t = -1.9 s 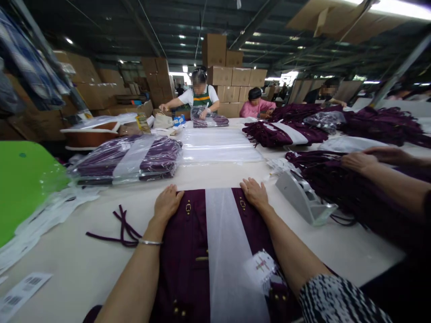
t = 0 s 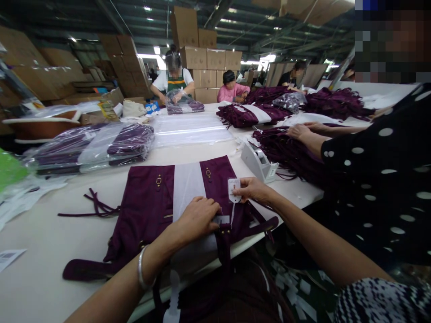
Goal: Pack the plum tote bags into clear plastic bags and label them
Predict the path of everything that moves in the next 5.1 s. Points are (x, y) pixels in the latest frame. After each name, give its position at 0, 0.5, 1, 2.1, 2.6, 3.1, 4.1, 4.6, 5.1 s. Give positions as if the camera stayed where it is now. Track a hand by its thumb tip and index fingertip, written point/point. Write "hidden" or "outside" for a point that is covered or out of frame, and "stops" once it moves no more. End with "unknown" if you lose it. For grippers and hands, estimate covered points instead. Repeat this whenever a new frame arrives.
white hang tag: (234, 189) (232, 194) (230, 197) (230, 197) (230, 197) (230, 197) (230, 197) (228, 200) (235, 195)
left hand: (218, 224)/(218, 215) (218, 223)/(217, 212) (220, 215)/(218, 217) (227, 204)/(225, 207) (231, 206)/(225, 209) (224, 209)/(222, 213) (227, 209)/(227, 213) (166, 212)/(167, 204) (218, 220)/(220, 220)
right hand: (232, 194)/(232, 191) (243, 203)/(238, 195) (243, 250)/(238, 253) (244, 208)/(243, 212) (239, 208)/(238, 213) (230, 213)/(230, 218) (230, 209)/(230, 214) (229, 199)/(227, 186) (231, 189)/(233, 185)

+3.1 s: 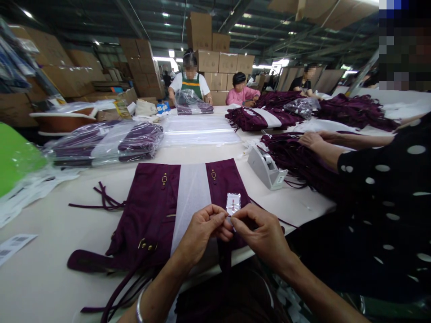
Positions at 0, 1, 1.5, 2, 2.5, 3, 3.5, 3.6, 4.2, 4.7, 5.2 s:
plum tote bag bundle with white paper band: (192, 206) (192, 206) (192, 206) (192, 206) (192, 206) (192, 206) (192, 206) (192, 203) (201, 200) (194, 201) (194, 201)
white hang tag: (234, 203) (234, 203) (232, 204) (240, 199) (235, 195) (225, 203) stops
left hand: (228, 214)/(225, 217) (231, 214)/(230, 219) (169, 211)/(170, 203) (220, 224)/(223, 225) (220, 207)/(219, 209) (190, 190)/(194, 180) (121, 228)/(124, 217) (108, 225)/(113, 227) (116, 238)/(111, 241) (145, 188)/(137, 173) (154, 170)/(146, 159)
right hand: (234, 219)/(233, 224) (234, 214)/(233, 219) (233, 203)/(231, 190) (236, 193)/(238, 190) (232, 187)/(233, 184) (223, 197)/(220, 188) (215, 243)/(201, 230) (217, 239)/(203, 227) (219, 236)/(206, 226) (196, 187)/(198, 171) (201, 152)/(207, 148)

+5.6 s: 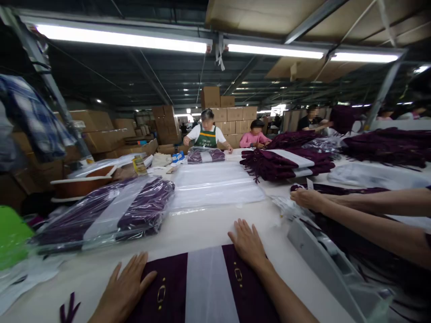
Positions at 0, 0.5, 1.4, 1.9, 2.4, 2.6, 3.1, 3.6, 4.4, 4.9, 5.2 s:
clear plastic bag: hidden (212, 187) (213, 187) (213, 190) (245, 238) (273, 279) (258, 314) outside outside outside outside
left hand: (146, 278)/(147, 258) (197, 204)/(199, 201) (198, 206)/(199, 207) (207, 206)/(204, 208) unknown
right hand: (229, 235)/(234, 224) (229, 235)/(234, 224) (229, 235)/(233, 226) (230, 235)/(233, 227) (231, 234)/(237, 219) (232, 233)/(236, 215) (186, 254)/(186, 220) (271, 183)/(262, 186) outside outside outside

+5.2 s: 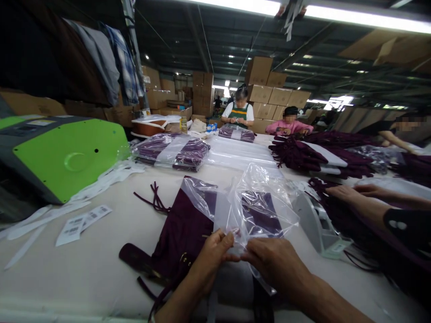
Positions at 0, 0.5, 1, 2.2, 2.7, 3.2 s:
clear plastic bag: (246, 214) (246, 223) (248, 220) (237, 180) (258, 107) (222, 161)
left hand: (235, 233)/(240, 234) (235, 236)/(231, 250) (258, 248)/(257, 238) (186, 164)/(185, 170) (189, 118)/(186, 125) (190, 181)/(191, 183)
right hand: (244, 252)/(252, 261) (250, 238)/(258, 245) (265, 208)/(270, 218) (301, 191)/(308, 193) unknown

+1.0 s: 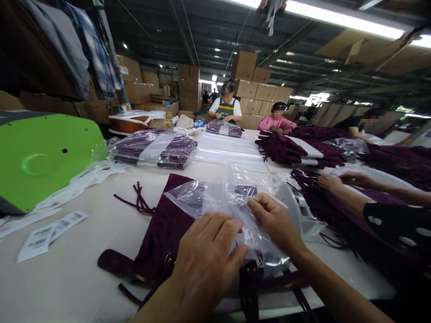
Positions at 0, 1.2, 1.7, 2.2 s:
clear plastic bag: (232, 214) (223, 175) (240, 100) (209, 158)
left hand: (241, 241)/(240, 230) (170, 162)/(168, 168) (169, 112)/(167, 119) (177, 179)/(178, 182)
right hand: (248, 201)/(253, 210) (283, 182)/(288, 184) unknown

